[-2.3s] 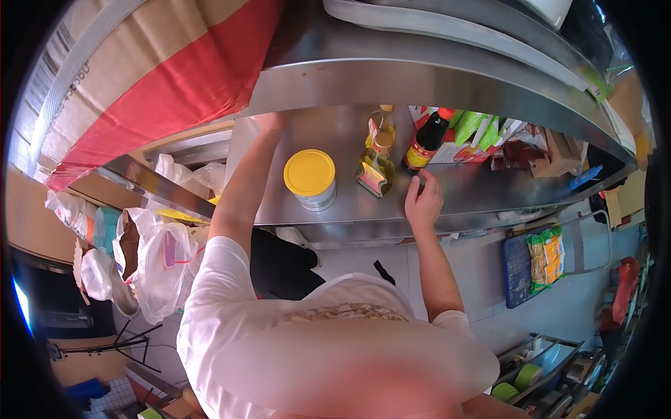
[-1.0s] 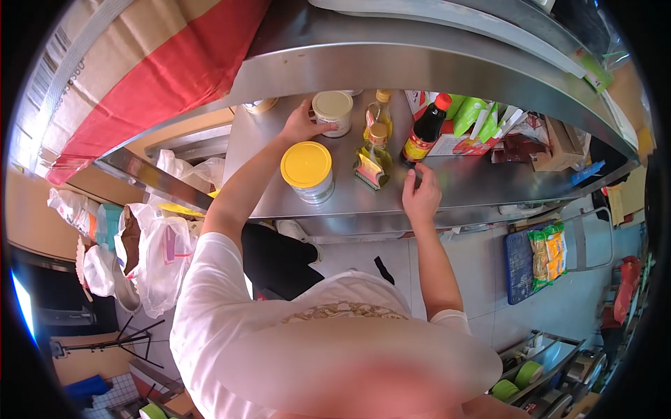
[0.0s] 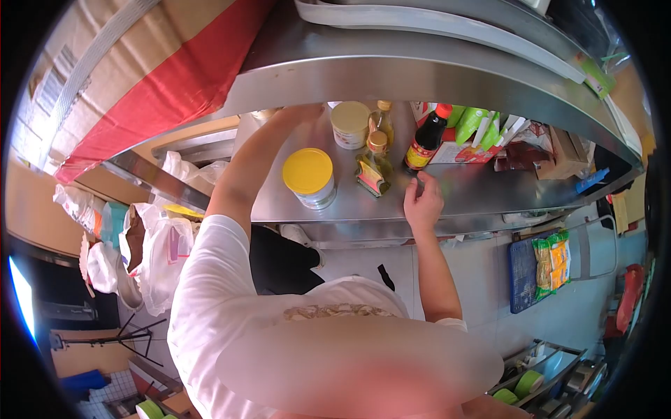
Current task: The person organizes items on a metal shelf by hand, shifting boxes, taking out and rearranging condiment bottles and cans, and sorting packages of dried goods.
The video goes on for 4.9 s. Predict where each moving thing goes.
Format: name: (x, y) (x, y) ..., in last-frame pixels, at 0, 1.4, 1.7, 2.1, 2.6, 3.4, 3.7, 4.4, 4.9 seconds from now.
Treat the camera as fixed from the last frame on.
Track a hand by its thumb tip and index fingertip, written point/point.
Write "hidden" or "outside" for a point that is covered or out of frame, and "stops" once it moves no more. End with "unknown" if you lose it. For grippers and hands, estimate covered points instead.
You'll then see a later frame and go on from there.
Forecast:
small white tub with printed label: (334, 104) (300, 104) (301, 104) (300, 102) (289, 104) stops
left hand: (316, 109)/(325, 89) (294, 115)/(297, 101) (293, 111)/(296, 100) (293, 112)/(296, 101) (345, 146)/(339, 110) (295, 84)/(284, 73) (294, 82)/(274, 68) (302, 89)/(298, 77) (305, 88)/(297, 74)

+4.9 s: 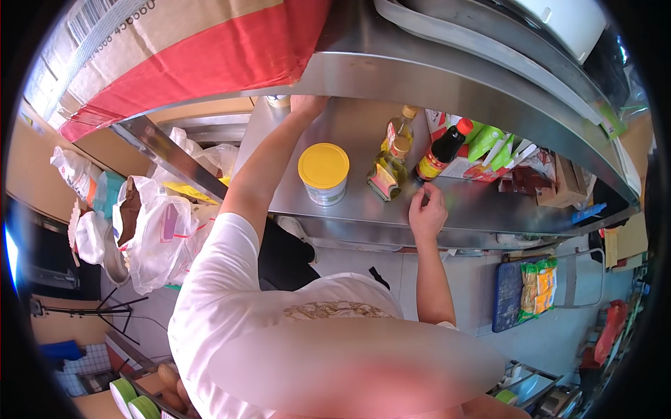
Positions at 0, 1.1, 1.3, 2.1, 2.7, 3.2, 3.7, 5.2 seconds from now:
can with yellow lid: (324, 173) (324, 173) (324, 173) (341, 126) (350, 101) (353, 106) (354, 105) hidden
left hand: (328, 83)/(323, 68) (284, 169)/(286, 156) (316, 196)/(293, 169) (341, 148)/(319, 129) (354, 112)/(330, 102) (363, 103)/(351, 106) (361, 104)/(357, 98) (357, 73)/(356, 63)

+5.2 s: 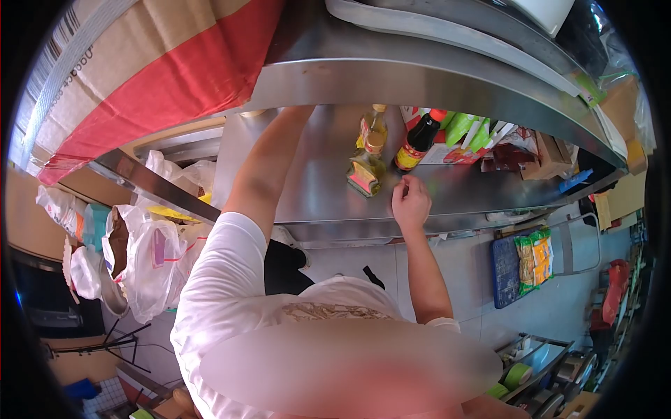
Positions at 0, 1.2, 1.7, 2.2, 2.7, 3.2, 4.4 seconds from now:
angular olive-green oil bottle: (366, 172) (366, 168) (299, 151) (277, 147) stops
rounded yellow oil bottle: (372, 131) (372, 131) (372, 131) (372, 131) (370, 134) (353, 150) (230, 165)
left hand: (324, 73)/(321, 62) (374, 194)/(349, 155) (312, 171)/(285, 148) (291, 164)/(261, 149) (247, 166)/(236, 158) (250, 165)/(253, 162) (253, 169)/(219, 161)
right hand: (403, 182)/(405, 180) (401, 182)/(404, 180) (402, 183)/(404, 178) (366, 174)/(381, 162) (359, 152)/(375, 151) (350, 170)/(361, 163) (282, 167)/(293, 150)

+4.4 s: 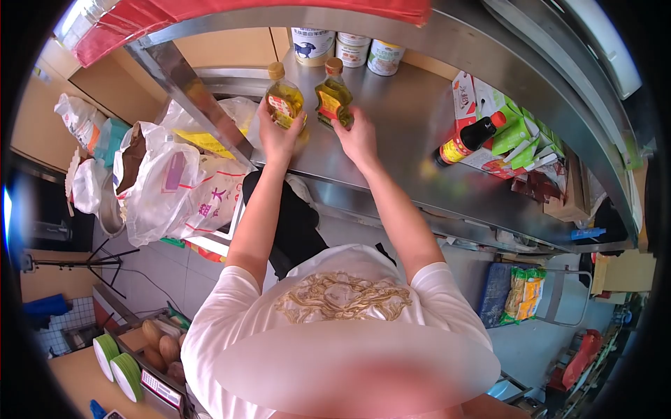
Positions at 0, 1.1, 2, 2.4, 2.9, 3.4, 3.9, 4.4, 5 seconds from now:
angular olive-green oil bottle: (334, 101) (406, 111) (412, 92) (419, 81) (406, 76) hidden hidden hidden (412, 59)
rounded yellow oil bottle: (283, 103) (286, 104) (340, 95) (346, 100) (345, 100) (344, 101) (345, 101) (346, 102) (362, 106)
left hand: (303, 114)/(270, 97) (300, 118)/(275, 101) (351, 118)/(328, 97) (356, 124)/(334, 100) (356, 125)/(333, 100) (356, 125)/(332, 99) (355, 125)/(333, 100) (356, 125)/(334, 100) (347, 122)/(345, 102)
right hand: (332, 122)/(347, 109) (383, 141)/(393, 135) (392, 110)/(397, 112) (399, 93)/(407, 90) (403, 78)/(409, 71) (400, 66)/(404, 52) (401, 64)/(402, 50) (389, 82)/(393, 77) (358, 135)/(375, 124)

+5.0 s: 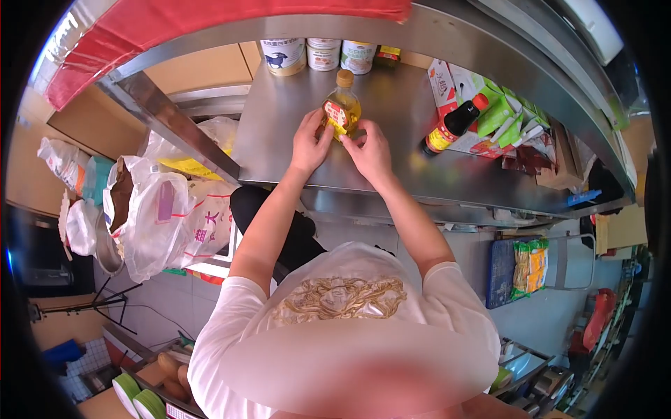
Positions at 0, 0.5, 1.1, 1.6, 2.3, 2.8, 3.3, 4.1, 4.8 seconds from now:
rounded yellow oil bottle: (342, 109) (369, 109) (374, 104) (379, 87) (390, 66) (381, 69) (388, 66) stops
dark sauce bottle with red cap: (453, 126) (453, 126) (453, 126) (453, 126) (453, 126) (453, 126) (453, 126) (458, 125) (432, 92)
left hand: (329, 127)/(324, 107) (332, 132)/(331, 114) (330, 130)/(331, 123) stops
right hand: (342, 138)/(358, 124) (373, 131)/(384, 120) (356, 140)/(358, 130) (361, 119)/(363, 112) (379, 80)/(383, 77) (380, 70)/(384, 68) (371, 84)/(378, 79) (435, 150)/(445, 153) (421, 110)/(431, 115)

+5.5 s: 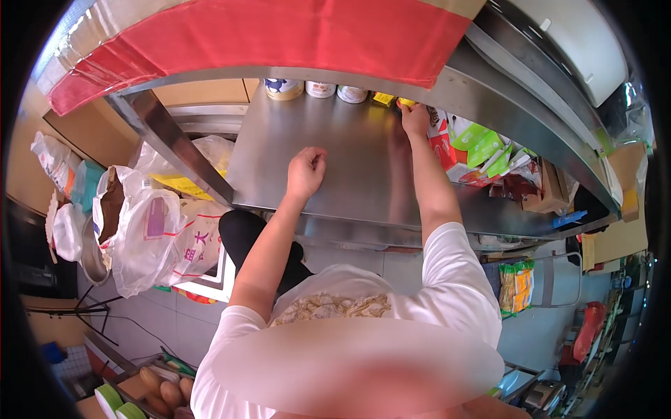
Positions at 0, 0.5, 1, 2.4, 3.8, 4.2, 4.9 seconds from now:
left hand: (322, 156)/(323, 153) (322, 156)/(324, 153) (322, 156)/(324, 153) (279, 162)/(269, 145) (278, 165)/(269, 146) (278, 173)/(269, 153) (278, 175)/(270, 154)
right hand: (402, 103)/(412, 102) (404, 94)/(413, 87) (399, 94)/(406, 87) (421, 189)/(423, 180) (426, 190)/(426, 181) (426, 193)/(426, 183) (430, 188)/(429, 183)

